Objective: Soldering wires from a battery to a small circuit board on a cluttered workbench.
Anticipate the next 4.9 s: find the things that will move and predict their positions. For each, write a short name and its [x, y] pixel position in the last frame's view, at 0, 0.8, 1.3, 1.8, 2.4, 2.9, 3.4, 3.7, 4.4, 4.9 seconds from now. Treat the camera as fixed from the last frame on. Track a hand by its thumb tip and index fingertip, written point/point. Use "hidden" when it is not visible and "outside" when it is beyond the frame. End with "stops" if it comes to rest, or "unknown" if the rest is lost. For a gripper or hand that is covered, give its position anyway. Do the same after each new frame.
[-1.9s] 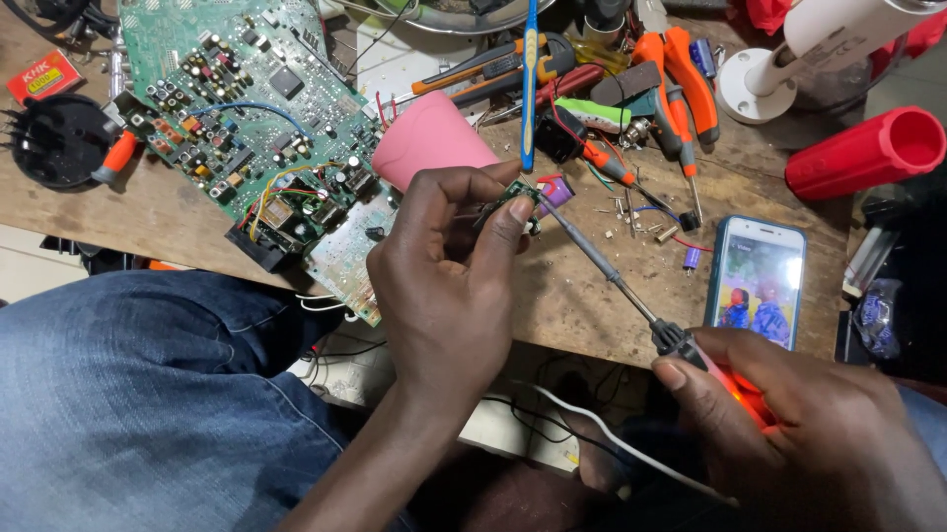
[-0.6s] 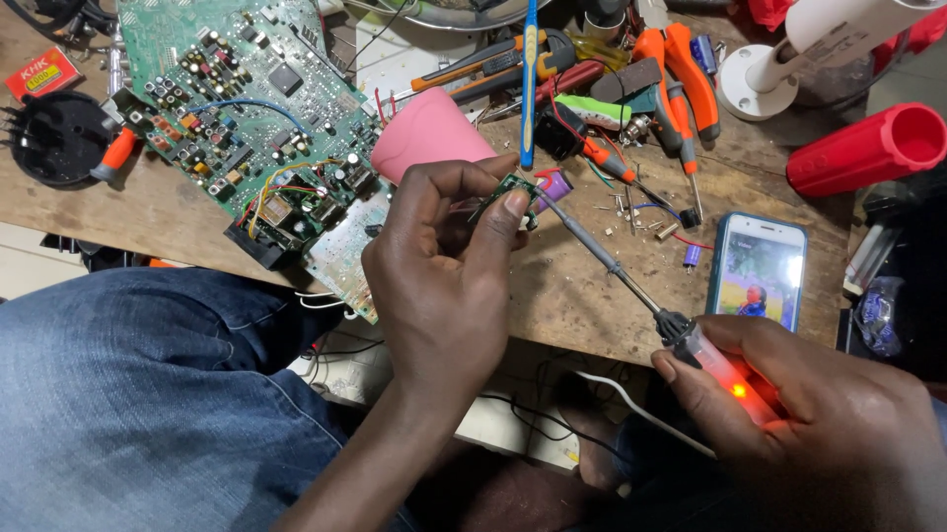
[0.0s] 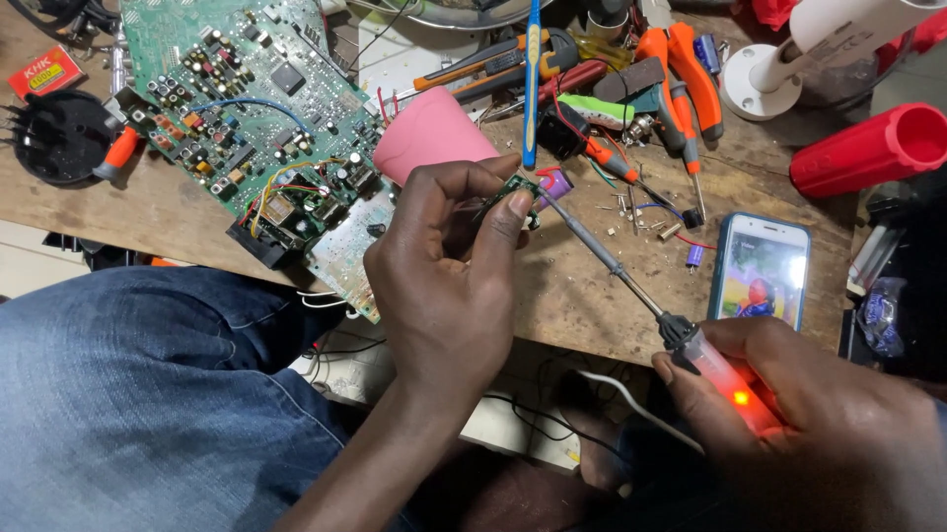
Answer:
left hand: [519, 196]/[499, 196] [516, 192]/[496, 194] [518, 193]/[498, 194] [521, 193]/[500, 192] [521, 190]/[501, 189] [513, 188]/[490, 186] stops
right hand: [668, 365]/[706, 343] [677, 369]/[712, 334] [676, 377]/[707, 341] [659, 383]/[690, 377] [662, 382]/[693, 384] [659, 374]/[680, 365] [662, 375]/[683, 348] [662, 371]/[683, 329] [662, 372]/[679, 342] [662, 370]/[683, 342]

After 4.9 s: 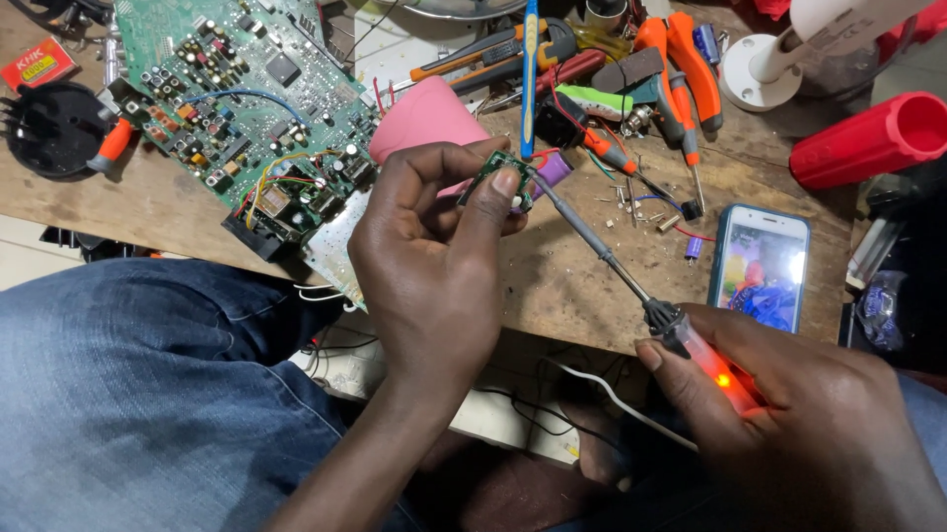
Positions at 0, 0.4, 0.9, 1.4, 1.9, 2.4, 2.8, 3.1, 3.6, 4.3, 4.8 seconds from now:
right hand: [660, 362]/[681, 334] [659, 369]/[681, 335] [667, 368]/[689, 375] [678, 344]/[701, 327] [684, 343]/[698, 326] [679, 347]/[693, 331] [688, 340]/[689, 318] [656, 355]/[692, 386] [654, 362]/[678, 322] [657, 354]/[685, 370] [657, 360]/[680, 331]

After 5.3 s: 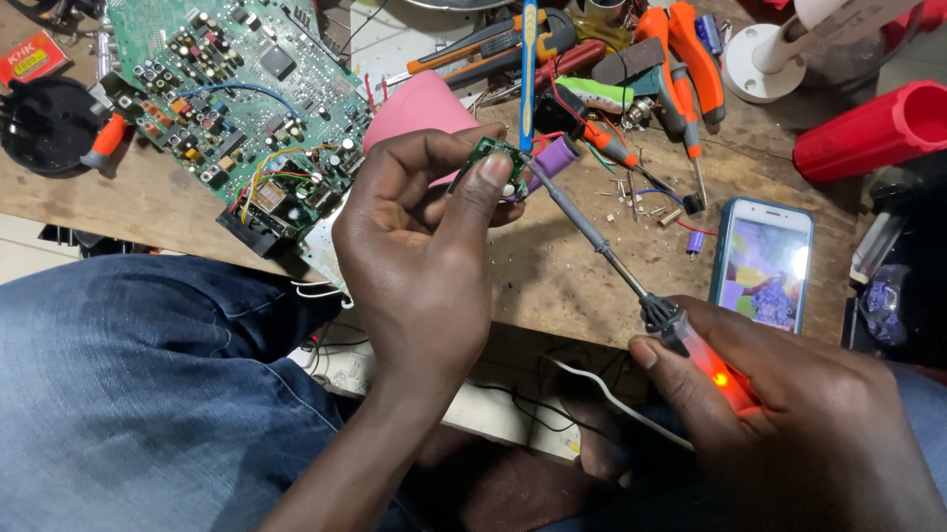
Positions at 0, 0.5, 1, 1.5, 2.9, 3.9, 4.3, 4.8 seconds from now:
soldering iron with red light: [661, 316] [664, 316] [660, 323] [652, 313] [807, 223] [826, 188] [717, 197] [626, 203]
small green circuit board: [493, 163] [493, 161] [499, 160] [489, 158] [657, 297] [616, 258] [555, 229] [551, 231]
purple cylindrical battery: [552, 158] [550, 155] [546, 148] [537, 141] [649, 179] [620, 148] [594, 257] [571, 285]
left hand: [497, 161]/[469, 157] [496, 158]/[467, 158] [500, 161]/[478, 161] [489, 157]/[463, 153] [709, 384]/[665, 312] [618, 268]/[616, 266] [567, 215]/[542, 209] [552, 239]/[531, 211]
right hand: [655, 360]/[676, 322] [658, 351]/[687, 350] [660, 360]/[680, 383] [642, 347]/[673, 303] [699, 279]/[742, 219] [731, 223]/[766, 196] [669, 245]/[681, 224] [590, 248]/[603, 225]

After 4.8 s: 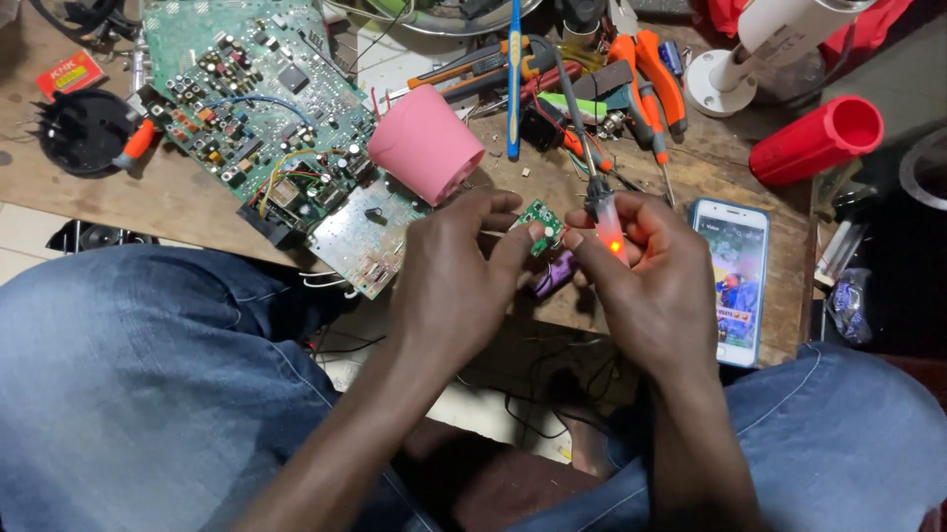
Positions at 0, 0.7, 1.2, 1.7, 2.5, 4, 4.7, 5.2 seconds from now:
soldering iron with red light: [599, 197] [659, 190] [725, 196] [664, 209] [605, 208] [742, 211] [740, 200] [767, 189]
small green circuit board: [537, 228] [519, 225] [519, 225] [519, 225] [531, 231] [634, 152] [624, 153] [634, 157]
purple cylindrical battery: [555, 273] [558, 264] [558, 264] [558, 264] [545, 283] [601, 207] [581, 147] [596, 165]
pink cylindrical plastic casing: [425, 143] [425, 143] [425, 143] [437, 138] [476, 150] [563, 201] [565, 201] [572, 167]
left hand: [535, 225]/[518, 204] [366, 45]/[353, 54] [373, 93]/[364, 76] [382, 100]/[386, 78] [481, 110]/[464, 85] [602, 206]/[612, 179] [601, 193]/[608, 182] [609, 189]/[614, 177]
right hand: [569, 235]/[581, 217] [628, 228]/[647, 233] [659, 217]/[690, 233] [606, 238]/[633, 245] [567, 237]/[583, 238] [627, 198]/[683, 227] [629, 202]/[680, 223] [640, 194]/[694, 227]

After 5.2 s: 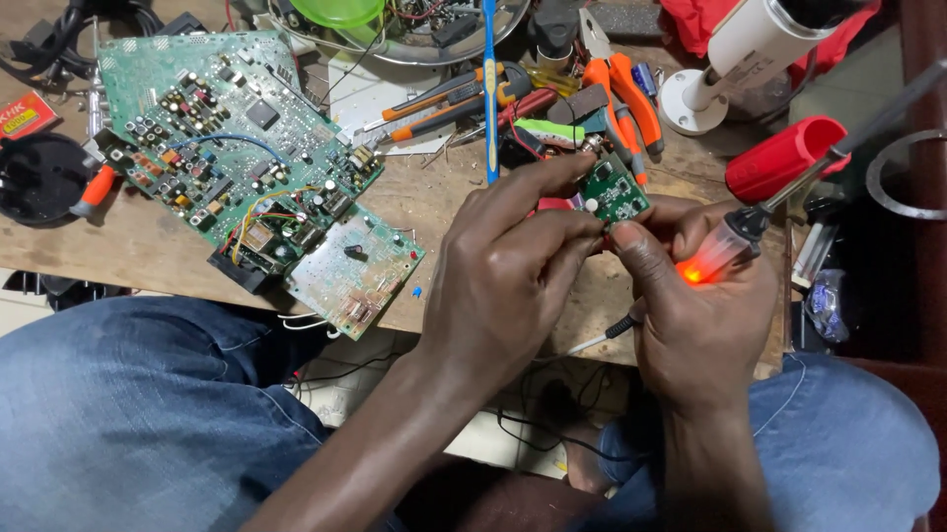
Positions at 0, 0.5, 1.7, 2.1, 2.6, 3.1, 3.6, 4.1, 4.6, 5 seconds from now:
soldering iron with red light: [744, 225] [747, 217] [747, 214] [748, 213] [757, 198] [751, 192] [752, 197] [756, 197] [754, 233] [697, 342]
small green circuit board: [611, 191] [617, 191] [621, 199] [622, 197] [613, 192] [598, 193] [594, 190] [598, 191] [584, 160] [576, 143]
purple cylindrical battery: [574, 202] [568, 206] [580, 204] [581, 204] [577, 201] [600, 221] [600, 213] [600, 205] [600, 196] [590, 187]
pink cylindrical plastic casing: [550, 207] [522, 205] [521, 206] [523, 207] [553, 226] [553, 228] [542, 226] [544, 226] [527, 201] [530, 220]
left hand: [589, 230]/[593, 219] [585, 228]/[595, 225] [589, 230]/[599, 231] [593, 230]/[597, 233] [603, 251]/[596, 141] [600, 227]/[594, 173] [590, 224]/[616, 153] [592, 224]/[619, 153] [587, 192]/[599, 109] [582, 180]/[577, 97]
right hand: [620, 229]/[676, 262] [626, 228]/[677, 258] [629, 237]/[679, 251] [622, 236]/[677, 251] [621, 222]/[687, 242] [614, 213]/[683, 232] [609, 213]/[685, 239] [611, 218]/[689, 231] [723, 260]/[714, 246] [678, 380]/[677, 365]

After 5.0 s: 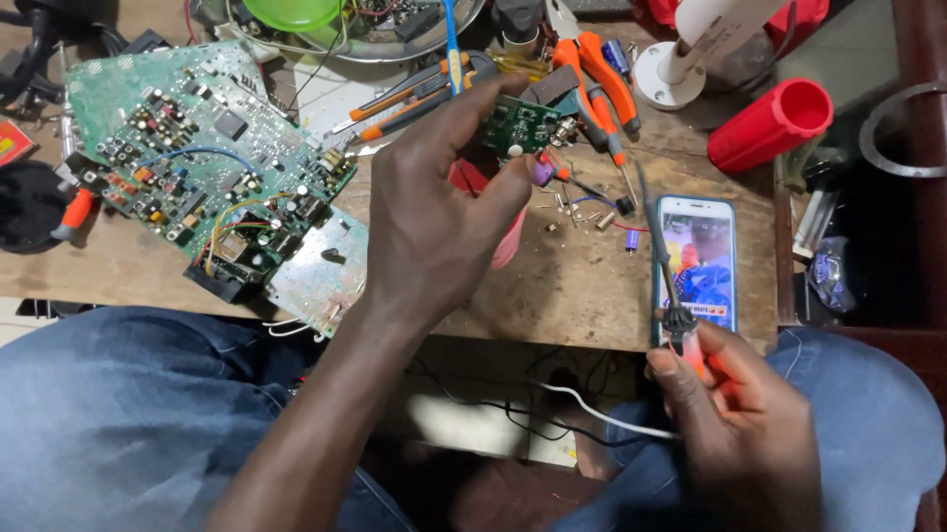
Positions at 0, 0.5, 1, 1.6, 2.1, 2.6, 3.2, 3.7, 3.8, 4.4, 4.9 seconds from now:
soldering iron with red light: [678, 321] [648, 326] [644, 322] [641, 322] [632, 324] [625, 325] stops
small green circuit board: [525, 127] [532, 150] [546, 158] [549, 159] [545, 160] [542, 157] [541, 157] [541, 158] [541, 159] stops
left hand: [535, 165]/[520, 79] [533, 179]/[544, 86] [547, 191]/[545, 90] [548, 190]/[549, 109] [541, 189]/[542, 114] [535, 187]/[540, 112] [538, 187]/[540, 111] [536, 189]/[542, 113] [537, 191]/[541, 114] [535, 188]/[546, 113] [527, 194]/[550, 122]
right hand: [660, 361]/[660, 345] [664, 343]/[631, 376] [648, 342]/[646, 324] [640, 348]/[653, 315] [629, 348]/[647, 321] [615, 344]/[637, 316] [613, 346]/[634, 312] [609, 349]/[628, 322] [610, 351]/[633, 320] [614, 349]/[630, 316] [614, 350]/[639, 316]

